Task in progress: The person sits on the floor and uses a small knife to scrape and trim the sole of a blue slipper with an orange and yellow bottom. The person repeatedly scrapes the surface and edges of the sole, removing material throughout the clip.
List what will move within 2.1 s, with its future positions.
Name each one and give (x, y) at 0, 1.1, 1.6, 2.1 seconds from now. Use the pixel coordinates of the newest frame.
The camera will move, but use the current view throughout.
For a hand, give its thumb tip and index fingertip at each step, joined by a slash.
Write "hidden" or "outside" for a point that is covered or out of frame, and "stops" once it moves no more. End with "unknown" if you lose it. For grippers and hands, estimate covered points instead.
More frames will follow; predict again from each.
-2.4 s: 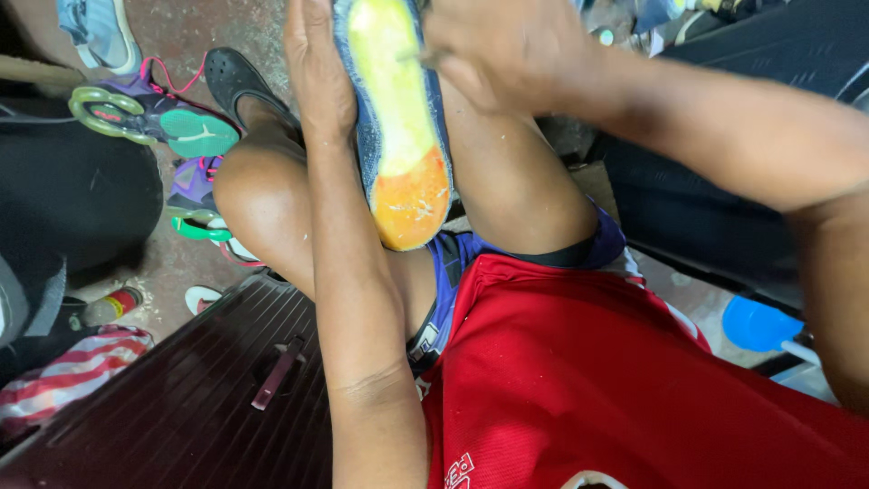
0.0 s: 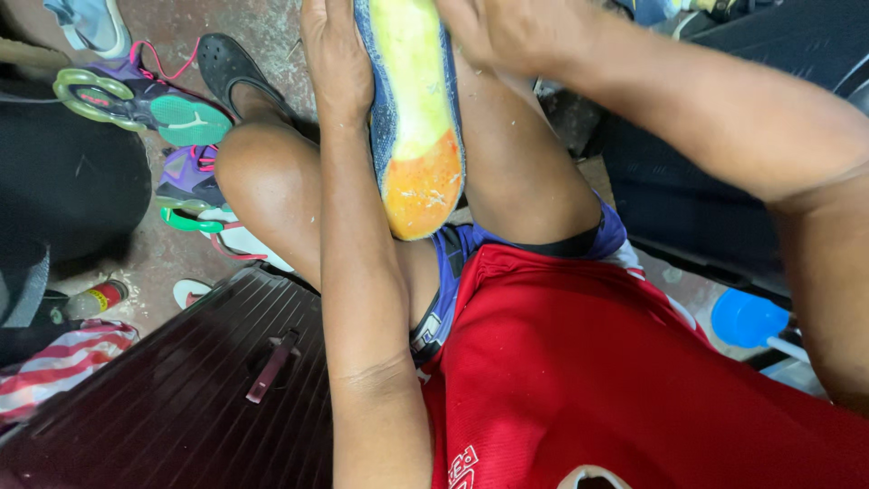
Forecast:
right hand: (466, 15)/(460, 6) (455, 63)/(449, 47) unknown

